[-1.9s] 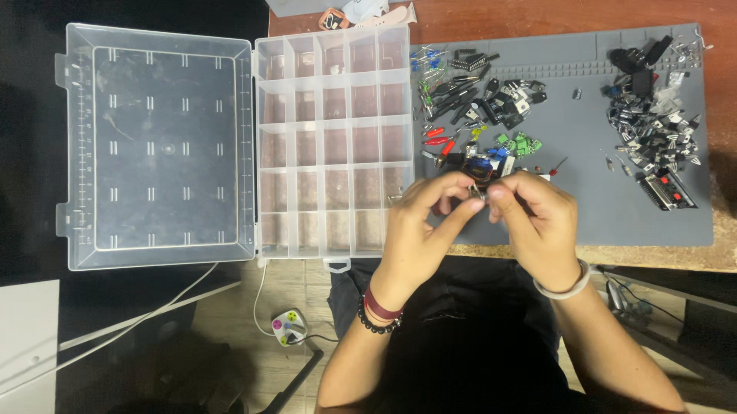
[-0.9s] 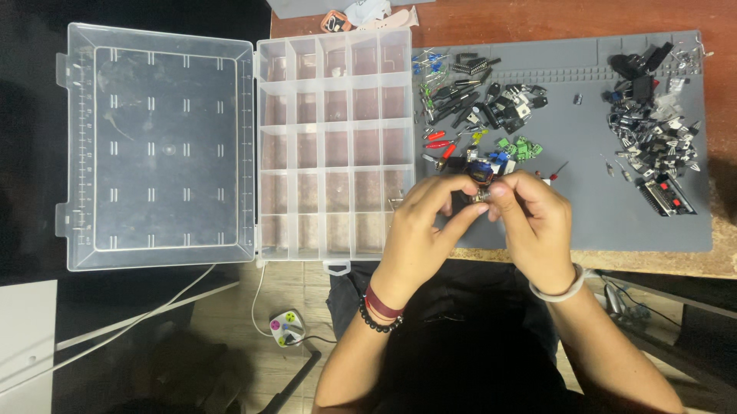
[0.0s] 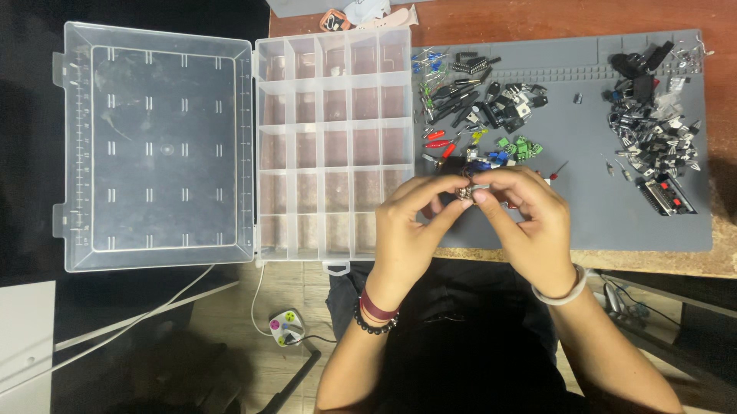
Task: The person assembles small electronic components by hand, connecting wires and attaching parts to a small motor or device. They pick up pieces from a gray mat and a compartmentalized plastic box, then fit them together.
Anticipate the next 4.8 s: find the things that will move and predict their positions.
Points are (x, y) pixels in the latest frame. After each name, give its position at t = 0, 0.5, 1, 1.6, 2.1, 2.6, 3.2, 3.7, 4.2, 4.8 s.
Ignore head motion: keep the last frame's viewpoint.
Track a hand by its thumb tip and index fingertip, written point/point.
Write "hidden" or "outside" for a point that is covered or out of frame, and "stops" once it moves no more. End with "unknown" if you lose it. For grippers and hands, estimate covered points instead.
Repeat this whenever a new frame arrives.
small metal potentiometer: (468, 192) (473, 194) (475, 192) (471, 198) (475, 199) (464, 198) (478, 198) (466, 196) (469, 205) (449, 208)
left hand: (467, 200)/(465, 181) (482, 213)/(470, 183) (469, 196)/(480, 175) (466, 194)/(462, 200) (475, 216)/(474, 183) (459, 189)/(458, 191) (479, 210)/(472, 187) (466, 206)/(463, 182) (467, 201)/(467, 204) (449, 209)/(456, 197)
right hand: (482, 191)/(479, 177) (484, 188)/(485, 182) (491, 184)/(487, 187) (479, 192)/(476, 194) (493, 180)/(487, 199) (469, 195)/(469, 195) (494, 183)/(485, 207) (480, 190)/(477, 183) (479, 192)/(475, 210) (462, 197)/(463, 220)

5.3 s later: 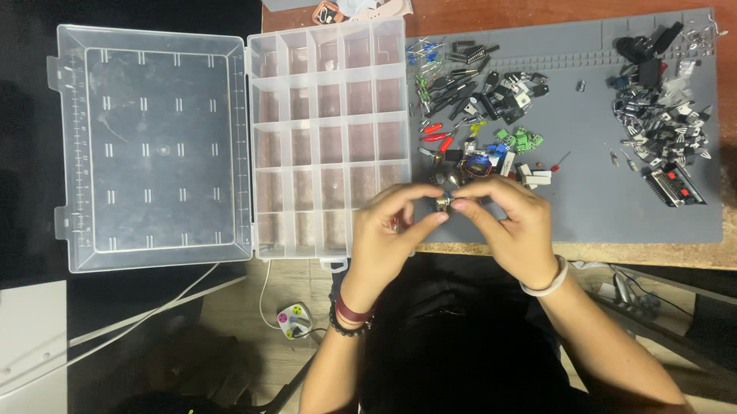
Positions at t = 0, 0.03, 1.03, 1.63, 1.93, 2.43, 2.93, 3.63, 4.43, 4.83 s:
small metal potentiometer: (444, 204) (443, 204) (359, 191) stops
small metal potentiometer: (450, 179) (450, 179) (450, 179) (450, 179) (452, 180) (454, 181) (451, 192) (458, 191) stops
left hand: (446, 215)/(441, 193) (446, 214)/(443, 192) (373, 201)/(356, 191) (367, 198)/(361, 183) (392, 191)/(393, 179) (438, 194)/(431, 157) (443, 196)/(450, 177) (453, 197)/(456, 178) (454, 196)/(461, 177) (456, 195)/(463, 179)
right hand: (453, 200)/(452, 193) (453, 200)/(452, 193) (483, 178)/(490, 207) (461, 189)/(464, 185) (448, 187)/(446, 174) (468, 179)/(465, 174) (466, 191)/(458, 183) (470, 191)/(460, 184) (472, 187)/(470, 169) (473, 187)/(467, 174)

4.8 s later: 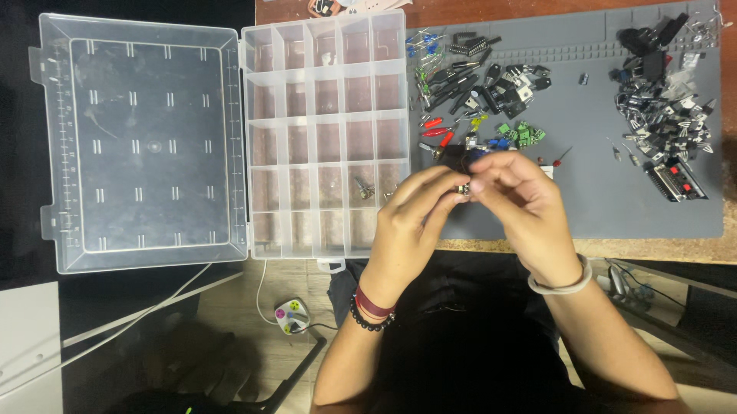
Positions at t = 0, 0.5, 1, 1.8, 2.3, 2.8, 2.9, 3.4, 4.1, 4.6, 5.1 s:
left hand: (460, 193)/(467, 176) (457, 193)/(464, 174) (454, 192)/(461, 175) (454, 191)/(461, 172) (456, 191)/(463, 172) (453, 191)/(461, 174) (453, 192)/(460, 175) (454, 193)/(461, 175) (450, 194)/(457, 176) (449, 193)/(453, 175) (448, 192)/(450, 174)
right hand: (476, 184)/(470, 170) (475, 188)/(473, 166) (470, 193)/(474, 160) (470, 197)/(477, 167) (478, 191)/(486, 158) (464, 201)/(484, 160) (476, 191)/(484, 162) (469, 200)/(476, 164) (477, 202)/(471, 179) (461, 209)/(464, 178) (462, 204)/(455, 192)

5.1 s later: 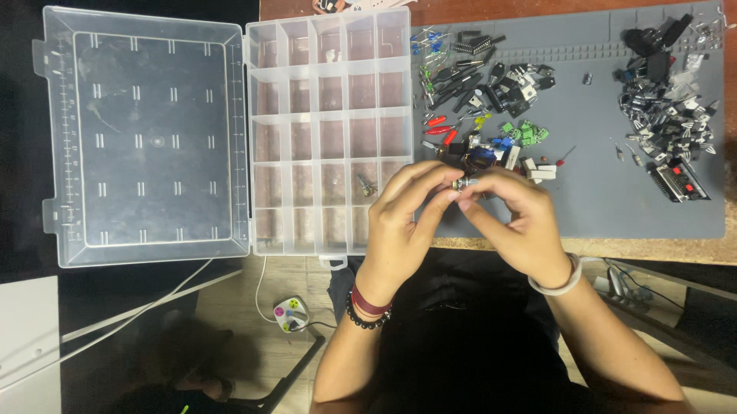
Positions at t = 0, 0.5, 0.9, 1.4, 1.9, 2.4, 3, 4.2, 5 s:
small metal potentiometer: (463, 184) (463, 184) (463, 187) (468, 189) (472, 195) (472, 209) (472, 225) (476, 209) (474, 181)
left hand: (453, 188)/(456, 170) (452, 189)/(457, 171) (454, 192)/(459, 173) (456, 193)/(462, 174) (461, 200)/(469, 182) (460, 215)/(468, 199) (468, 230)/(479, 217) (472, 215)/(478, 197) (465, 187)/(472, 166)
right hand: (465, 201)/(459, 189) (457, 207)/(458, 193) (459, 210)/(463, 196) (462, 212)/(466, 180) (473, 199)/(470, 184) (473, 210)/(468, 198) (482, 218)/(467, 232) (488, 205)/(477, 195) (504, 171)/(475, 191)

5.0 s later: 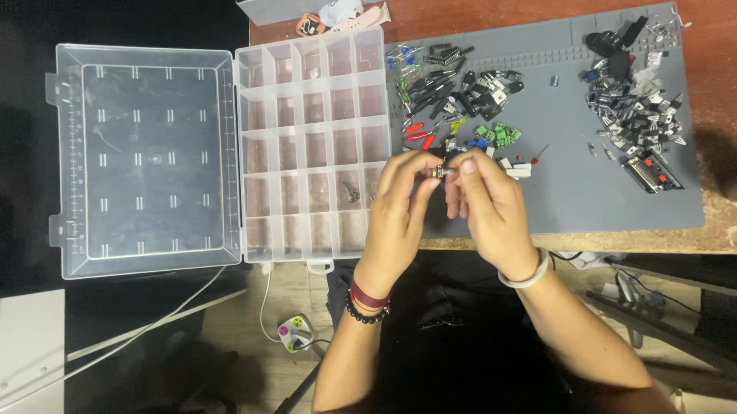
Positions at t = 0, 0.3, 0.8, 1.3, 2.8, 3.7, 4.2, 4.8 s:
small metal potentiometer: (442, 173) (441, 167) (443, 170) (438, 176) (453, 167) (445, 170) (446, 179) (451, 185)
left hand: (432, 178)/(437, 157) (433, 171)/(438, 151) (437, 174)/(439, 155) (429, 167)/(442, 187) (452, 175)/(451, 169) (435, 172)/(448, 166) (438, 186)/(444, 168) (446, 194)/(445, 175)
right hand: (470, 162)/(446, 183) (447, 169)/(437, 174) (459, 164)/(449, 179) (448, 174)/(444, 173) (466, 170)/(454, 184) (449, 180)/(454, 167) (448, 185)/(454, 175) (455, 187)/(458, 177)

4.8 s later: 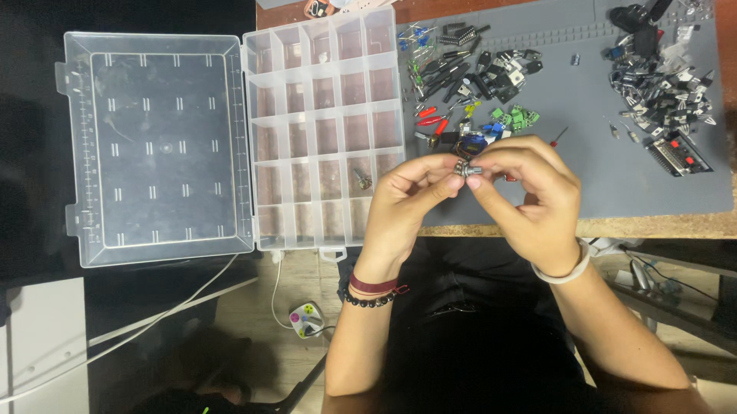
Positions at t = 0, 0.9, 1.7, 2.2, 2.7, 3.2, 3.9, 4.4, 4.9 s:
right hand: (471, 170)/(475, 161) (477, 175)/(484, 150) (476, 178)/(491, 143) (483, 171)/(493, 138) (484, 160)/(480, 143) (480, 162)/(486, 139) (480, 162)/(485, 135) (474, 164)/(478, 142) (467, 174)/(478, 143)

